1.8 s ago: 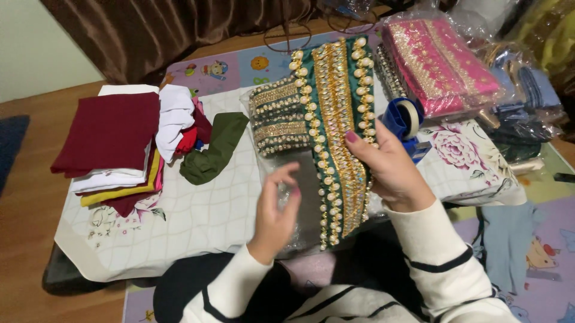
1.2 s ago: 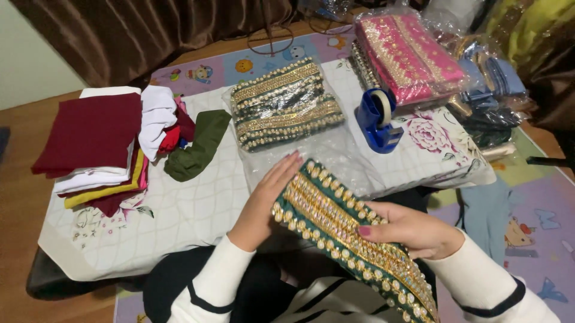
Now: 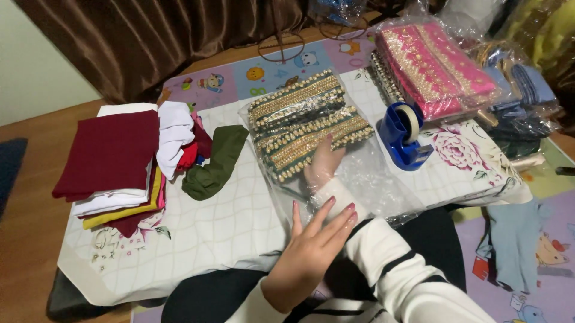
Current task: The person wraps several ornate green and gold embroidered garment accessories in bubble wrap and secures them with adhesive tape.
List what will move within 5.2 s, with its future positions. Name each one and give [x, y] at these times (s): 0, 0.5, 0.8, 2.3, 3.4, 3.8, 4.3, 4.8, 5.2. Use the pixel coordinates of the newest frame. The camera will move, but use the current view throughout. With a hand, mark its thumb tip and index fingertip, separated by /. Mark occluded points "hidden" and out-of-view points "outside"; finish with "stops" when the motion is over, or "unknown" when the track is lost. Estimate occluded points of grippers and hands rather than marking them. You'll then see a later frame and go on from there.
green and gold embroidered belt: [316, 144] [314, 135] [315, 137] [305, 132] [305, 132] [305, 132] [305, 132] [305, 132] [297, 131]
clear plastic bag of green and gold embroidered pieces: [325, 157] [321, 154] [322, 158] [323, 154] [312, 153] [314, 154] [305, 152] [304, 156] [301, 155]
left hand: [342, 250]/[354, 218] [344, 256]/[357, 230] [339, 256]/[353, 227] [335, 257]/[345, 229] [312, 256]/[323, 232] [312, 262]/[329, 239] [291, 254]/[317, 245] [293, 146]/[287, 127] [256, 128]/[242, 129]
right hand: [329, 138]/[340, 147] [325, 129]/[340, 146] [306, 138]/[314, 141] [264, 185]/[258, 173] [251, 167]/[256, 173] [270, 185]/[252, 161] [371, 238]/[350, 233] [315, 134]/[323, 107] [337, 114]/[348, 100]

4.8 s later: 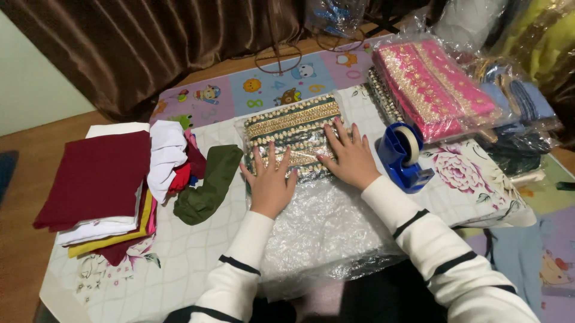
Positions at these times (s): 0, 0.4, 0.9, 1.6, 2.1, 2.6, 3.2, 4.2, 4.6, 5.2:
clear plastic bag of green and gold embroidered pieces: [307, 179] [304, 178] [308, 180] [308, 174] [308, 174] [308, 174] [306, 177] [306, 173] [299, 145] [308, 133]
left hand: [295, 170]/[289, 149] [257, 152]/[243, 151] [264, 157]/[243, 149] [290, 147]/[283, 123] [298, 164]/[285, 135] [246, 191]/[246, 163] [252, 208]/[263, 200] [252, 208]/[258, 197] [237, 157]/[239, 155] [245, 120]/[242, 116]
right hand: [318, 157]/[326, 128] [340, 134]/[351, 120] [348, 130]/[344, 130] [330, 127]/[330, 106] [329, 147]/[332, 122] [368, 166]/[353, 142] [372, 180]/[355, 175] [374, 183]/[360, 172] [367, 134]/[363, 126] [374, 93]/[377, 91]

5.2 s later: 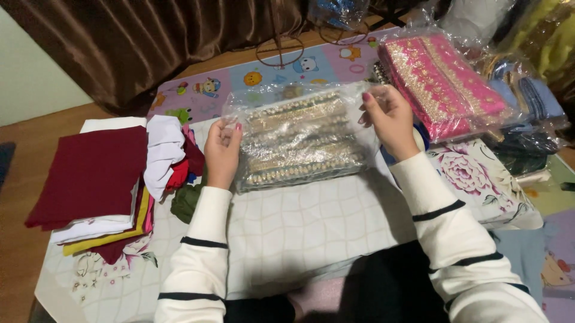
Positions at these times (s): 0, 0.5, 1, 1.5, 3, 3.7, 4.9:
green and gold embroidered belt: [301, 160] [301, 160] [301, 160] [303, 165] [318, 242] [320, 247] [317, 248]
clear plastic bag of green and gold embroidered pieces: [300, 137] [298, 141] [300, 143] [300, 149] [309, 207] [307, 211] [309, 215]
left hand: [235, 125]/[232, 122] [240, 117]/[232, 104] [234, 112]/[235, 114] [239, 121]/[239, 125] [232, 177]/[228, 178] [225, 185]/[225, 182] [221, 176]/[223, 184]
right hand: [367, 95]/[369, 92] [351, 90]/[354, 88] [343, 90]/[344, 95] [338, 95]/[340, 104] [357, 134]/[357, 137] [356, 136]/[353, 141] [360, 141]/[358, 146]

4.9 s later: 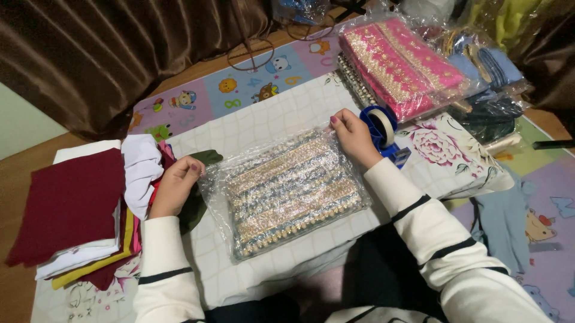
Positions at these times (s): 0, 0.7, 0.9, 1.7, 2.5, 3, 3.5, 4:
clear plastic bag of green and gold embroidered pieces: [289, 194] [287, 194] [288, 193] [285, 188] [280, 190] [283, 188] [282, 184] [287, 186]
left hand: [199, 165]/[202, 172] [195, 170]/[194, 170] [197, 170]/[199, 169] [272, 183]/[260, 162] [270, 179]/[250, 158] [259, 174]/[245, 153] [263, 169]/[258, 145] [291, 165]/[273, 150]
right hand: [331, 119]/[330, 124] [328, 120]/[327, 126] [330, 118]/[328, 125] [321, 118]/[321, 127] [285, 150]/[276, 138] [295, 146]/[287, 133] [293, 147]/[285, 134] [402, 132]/[403, 130]

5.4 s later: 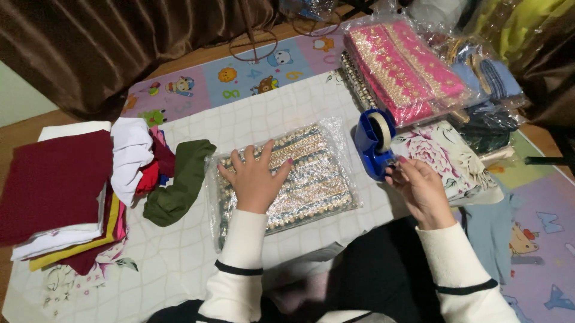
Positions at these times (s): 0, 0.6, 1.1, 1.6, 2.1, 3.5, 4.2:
strip of clear tape: [394, 164] [396, 174] [399, 173] [317, 150] [274, 131] [279, 130] [277, 135]
left hand: [290, 161]/[272, 145] [292, 163]/[276, 146] [292, 163]/[274, 146] [291, 161]/[274, 146] [273, 142]/[274, 137] [274, 130]/[275, 131] [276, 138]/[278, 139]
right hand: [403, 158]/[402, 163] [403, 175]/[408, 178] [395, 178]/[399, 179] [314, 154]/[315, 146] [276, 130]/[274, 113] [281, 132]/[293, 123] [275, 138]/[286, 134]

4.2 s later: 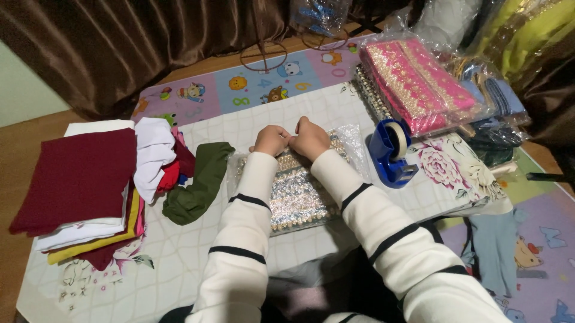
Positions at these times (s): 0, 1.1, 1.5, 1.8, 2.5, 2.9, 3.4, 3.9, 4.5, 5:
strip of clear tape: hidden hidden hidden hidden [399, 155] [401, 159] [406, 184] [406, 190] [406, 184] [321, 116]
left hand: [289, 139]/[290, 140] [285, 145]/[286, 152] [266, 161]/[259, 145] [267, 166]/[256, 153] [399, 193]/[401, 184] [403, 175]/[402, 173] [404, 167]/[404, 178] [403, 174]/[399, 176] [404, 171]/[401, 170] [317, 103]/[315, 98]
right hand: [288, 139]/[299, 135] [297, 150]/[292, 149] [312, 155]/[306, 137] [312, 157]/[313, 137] [402, 156]/[401, 158] [404, 161]/[406, 161] [411, 190]/[410, 188] [408, 199]/[408, 198] [406, 197]/[404, 193] [327, 128]/[331, 117]

